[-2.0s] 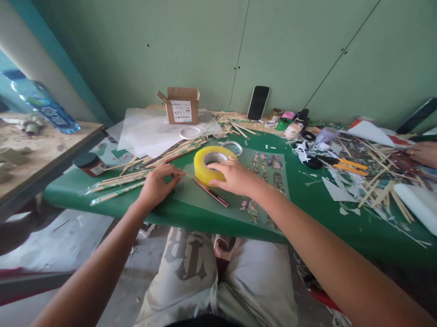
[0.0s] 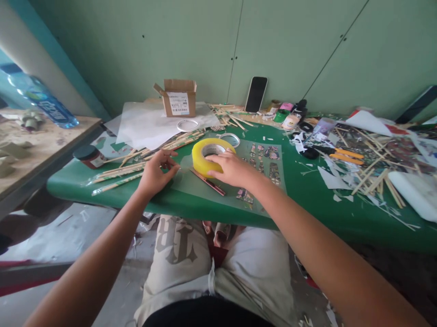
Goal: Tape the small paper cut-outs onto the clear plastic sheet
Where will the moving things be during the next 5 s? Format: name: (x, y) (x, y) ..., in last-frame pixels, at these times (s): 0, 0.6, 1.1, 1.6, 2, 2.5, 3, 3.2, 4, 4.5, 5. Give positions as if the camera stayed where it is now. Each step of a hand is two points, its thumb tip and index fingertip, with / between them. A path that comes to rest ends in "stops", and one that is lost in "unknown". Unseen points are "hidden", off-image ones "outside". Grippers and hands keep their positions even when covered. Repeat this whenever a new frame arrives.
pink craft knife: (210, 183) (210, 183) (210, 183) (210, 183) (210, 183) (210, 183) (210, 183) (210, 183) (210, 183) (199, 181) (206, 194)
left hand: (178, 167)/(176, 157) (179, 166)/(176, 157) (177, 166)/(175, 157) (177, 167)/(175, 157) (175, 168)/(174, 159) (156, 167)/(151, 162) (159, 164)/(152, 157) (159, 164)/(151, 160) (152, 170)/(146, 172) (154, 192)/(147, 185) (158, 196)/(158, 197)
right hand: (209, 172)/(205, 159) (209, 172)/(205, 159) (209, 172)/(205, 160) (208, 172)/(204, 159) (208, 174)/(209, 165) (215, 177)/(215, 170) (215, 177)/(214, 170) (215, 176)/(214, 170) (218, 178)/(219, 173) (205, 192)/(205, 183) (210, 194)/(210, 196)

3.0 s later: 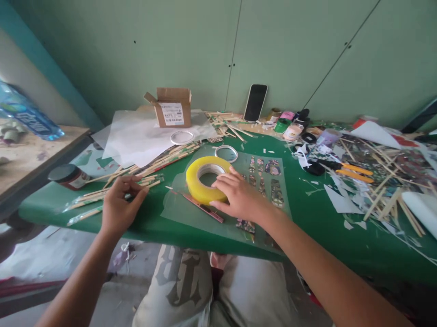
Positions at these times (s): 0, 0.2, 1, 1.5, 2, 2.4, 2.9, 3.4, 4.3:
pink craft knife: (203, 208) (203, 208) (203, 208) (194, 205) (201, 220) (193, 204) (191, 203) (194, 209) (206, 215)
strip of clear tape: hidden hidden hidden hidden hidden (156, 219) (156, 216) (137, 193) (245, 245)
left hand: (147, 188)/(140, 180) (148, 187)/(138, 182) (139, 196)/(132, 198) (139, 223)/(132, 213) (144, 228)/(146, 226) (142, 225)/(144, 226) (138, 223)/(140, 223) (117, 216)/(115, 206) (249, 294)/(230, 226)
right hand: (211, 202)/(210, 192) (212, 201)/(210, 192) (215, 203)/(216, 195) (200, 220)/(200, 210) (206, 222)/(206, 225) (198, 211)/(197, 211) (196, 209)/(195, 207) (202, 216)/(202, 219) (274, 255)/(272, 260)

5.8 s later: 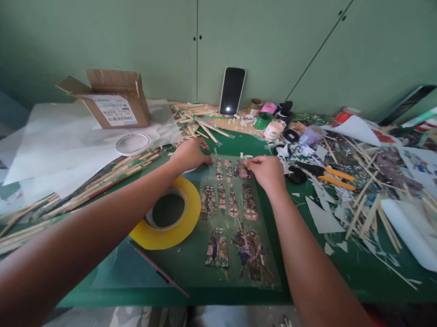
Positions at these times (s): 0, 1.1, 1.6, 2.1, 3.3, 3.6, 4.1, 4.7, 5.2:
yellow roll of clear tape: (166, 213) (166, 213) (166, 213) (166, 213) (332, 194) (332, 217) (339, 212) stops
pink craft knife: (160, 270) (160, 270) (160, 270) (160, 270) (160, 270) (160, 270) (171, 290) (170, 248) (169, 211)
clear plastic sheet with paper cut-outs: (199, 223) (199, 223) (199, 223) (199, 223) (199, 223) (199, 223) (194, 218) (173, 259) (185, 235)
left hand: (212, 162)/(206, 152) (212, 163)/(225, 167) (207, 169)/(216, 173) (120, 179)/(139, 168) (115, 274)/(128, 255) (117, 274)/(127, 258) (161, 280)/(166, 271) (177, 181)/(182, 176) (192, 197)/(201, 180)
right hand: (245, 161)/(245, 166) (248, 162)/(252, 159) (224, 174)/(233, 159) (207, 196)/(200, 184) (307, 214)/(319, 204) (350, 257)/(340, 235) (213, 300)/(215, 259) outside (211, 203)/(206, 190)

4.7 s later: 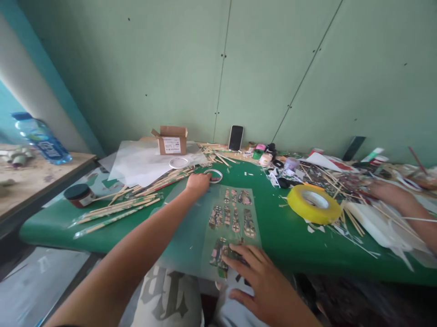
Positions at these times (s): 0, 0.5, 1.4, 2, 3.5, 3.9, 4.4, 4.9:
pink craft knife: (213, 206) (213, 186) stops
clear plastic sheet with paper cut-outs: (208, 229) (209, 229) (211, 232) (210, 243) (206, 224) (207, 225) (212, 217) (207, 215)
left hand: (209, 182)/(210, 182) (220, 190)/(224, 182) (232, 209)/(232, 195) (223, 218)/(222, 196) (213, 202)/(219, 192) (214, 202)/(220, 194) (215, 202)/(220, 191) (235, 220)/(234, 203)
right hand: (235, 282)/(225, 258) (231, 197)/(227, 190) (250, 194)/(247, 200) (234, 204)/(237, 188) (216, 227)/(217, 209) (206, 278)/(212, 238) (226, 205)/(231, 191) (238, 205)/(237, 195)

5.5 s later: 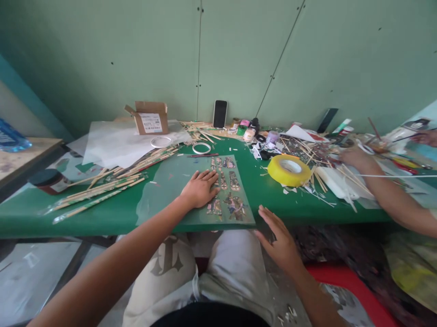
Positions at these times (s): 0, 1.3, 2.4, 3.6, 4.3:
right hand: (256, 228)/(253, 210) (263, 217)/(255, 217) (264, 235)/(256, 234) (259, 239)/(250, 238) (250, 240)/(241, 241)

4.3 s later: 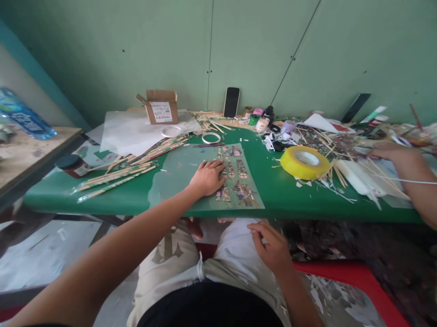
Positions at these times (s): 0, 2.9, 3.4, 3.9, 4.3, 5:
pink craft knife: (212, 145) (255, 149) (264, 153) (256, 226) (231, 207) (243, 234)
clear plastic sheet with paper cut-outs: (208, 175) (208, 175) (208, 175) (197, 181) (197, 182) (200, 180)
right hand: (256, 229)/(247, 229) (255, 159)/(256, 160) (262, 157)/(263, 156) (260, 234)/(252, 228) (243, 206)/(227, 199) (241, 234)/(234, 240)

